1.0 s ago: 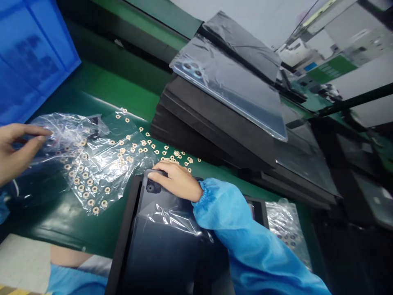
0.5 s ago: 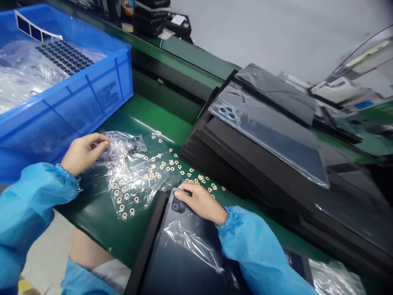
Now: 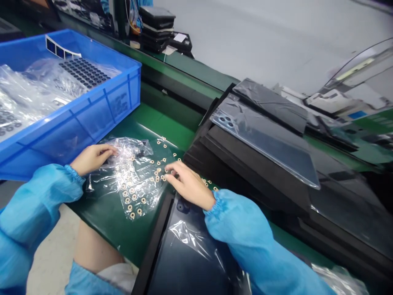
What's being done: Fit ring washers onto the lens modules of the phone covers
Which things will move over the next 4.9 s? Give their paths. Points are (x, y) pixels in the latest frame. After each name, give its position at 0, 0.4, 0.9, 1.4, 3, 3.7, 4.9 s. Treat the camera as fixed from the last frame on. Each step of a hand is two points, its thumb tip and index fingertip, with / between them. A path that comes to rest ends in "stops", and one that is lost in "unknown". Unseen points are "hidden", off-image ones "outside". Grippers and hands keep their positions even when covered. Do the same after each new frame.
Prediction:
crumpled clear zip bag of small parts: (126, 150) (131, 150) (141, 148) (143, 148) (134, 147) stops
tiny black lens insert: hidden hidden hidden hidden (166, 193) (198, 203) hidden
left hand: (116, 151)/(117, 153) (129, 154)/(133, 153) (140, 153)/(139, 153) (143, 155)/(137, 154) (156, 194)/(157, 191) (189, 205)/(198, 205) (182, 196)/(179, 197)
right hand: (166, 174)/(165, 171) (144, 143)/(145, 143) (145, 145)/(147, 144) (147, 145)/(147, 145) (198, 265)/(191, 262) (199, 262)/(192, 263) (185, 232)/(189, 206)

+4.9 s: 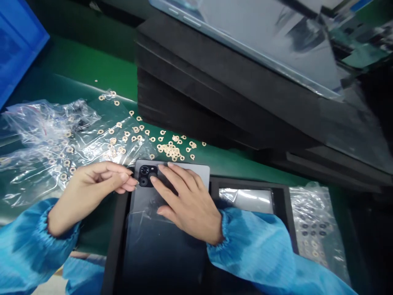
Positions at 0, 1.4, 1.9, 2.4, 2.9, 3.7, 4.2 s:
left hand: (130, 174)/(131, 175) (141, 180)/(147, 179) (129, 193)/(142, 181) (135, 206)/(146, 185) (127, 184)/(149, 167) unknown
right hand: (152, 209)/(151, 179) (162, 199)/(156, 181) (155, 204)/(152, 178) (165, 198)/(157, 181) (162, 177)/(145, 169) (164, 176)/(148, 168) (161, 187)/(152, 192)

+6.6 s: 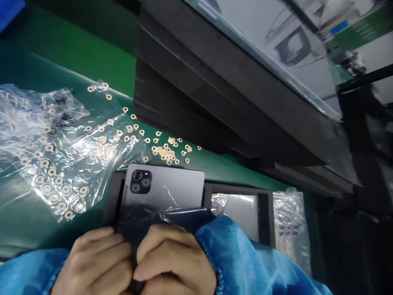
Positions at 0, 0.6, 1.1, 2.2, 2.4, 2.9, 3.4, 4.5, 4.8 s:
left hand: (126, 287)/(121, 286) (120, 214)/(130, 195) (121, 213)/(134, 190) (124, 213)/(134, 190) (124, 213)/(133, 190) (125, 214)/(134, 190) (120, 209)/(135, 191) (124, 210)/(135, 190) (138, 211)/(143, 184)
right hand: outside/(136, 289) (151, 188)/(141, 189) (145, 190)/(137, 191) (143, 188)/(136, 190) (142, 189)/(136, 191) (143, 189)/(136, 191) (142, 188)/(137, 191) (156, 183)/(149, 185) (156, 183)/(149, 186)

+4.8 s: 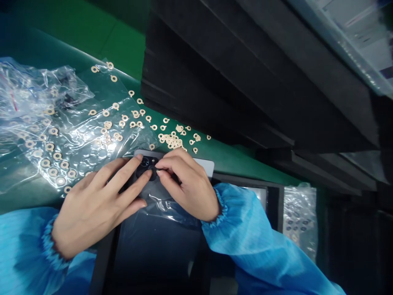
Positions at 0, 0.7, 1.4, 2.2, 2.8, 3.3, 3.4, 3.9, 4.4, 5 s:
small black tape strip: (156, 169) (154, 168) (158, 211) hidden hidden hidden hidden hidden hidden hidden
tiny black lens insert: hidden hidden hidden hidden (140, 280) (136, 231) (129, 211) (134, 203) (141, 167) hidden
left hand: (144, 197)/(149, 170) (144, 193)/(148, 170) (150, 209)/(151, 208) outside outside/(146, 294) (139, 232)/(136, 238) (135, 208)/(127, 215) (127, 205)/(138, 188) (141, 174)/(139, 174) (155, 164)/(158, 151)
right hand: (163, 169)/(156, 172) (160, 169)/(154, 173) (166, 212)/(161, 215) unknown

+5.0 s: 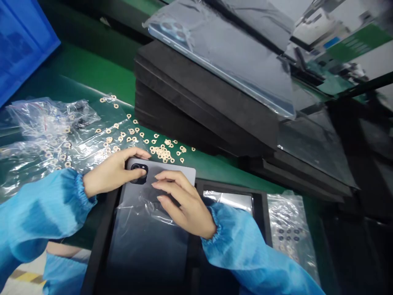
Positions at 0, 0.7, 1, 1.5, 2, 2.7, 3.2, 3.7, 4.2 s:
ring washer with tan backing: hidden hidden hidden hidden hidden hidden hidden (101, 218) (130, 203)
left hand: (145, 170)/(149, 161) (134, 169)/(144, 155) (138, 175)/(144, 158) (136, 183)/(141, 155) (66, 204)/(74, 199) (85, 195)/(89, 176) (84, 192)/(88, 177) (106, 221)/(115, 222) (127, 208)/(128, 217)
right hand: (162, 197)/(152, 188) (148, 191)/(142, 176) (151, 193)/(146, 179) (156, 176)/(144, 171) (144, 170)/(140, 176) (91, 183)/(96, 185) (90, 185)/(90, 187) (99, 216)/(93, 222) (130, 207)/(126, 207)

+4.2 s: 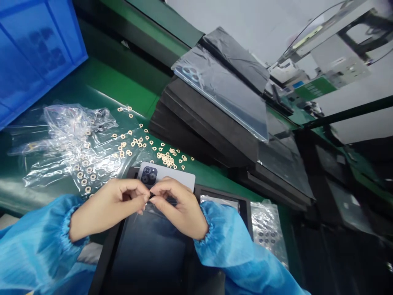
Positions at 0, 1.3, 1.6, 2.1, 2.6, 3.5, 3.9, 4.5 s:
ring washer with tan backing: hidden hidden hidden hidden hidden (141, 202) (140, 215) (148, 174)
left hand: (148, 201)/(147, 208) (152, 196)/(156, 176) (156, 201)/(157, 177) (85, 190)/(94, 177) (91, 190)/(100, 176) (137, 203)/(139, 210) (132, 209)/(134, 217) (134, 197)/(142, 185)
right hand: (152, 198)/(149, 198) (167, 169)/(159, 163) (168, 168)/(162, 164) (101, 195)/(103, 200) (101, 191)/(102, 195) (143, 201)/(140, 202) (146, 214)/(144, 224) (153, 173)/(150, 179)

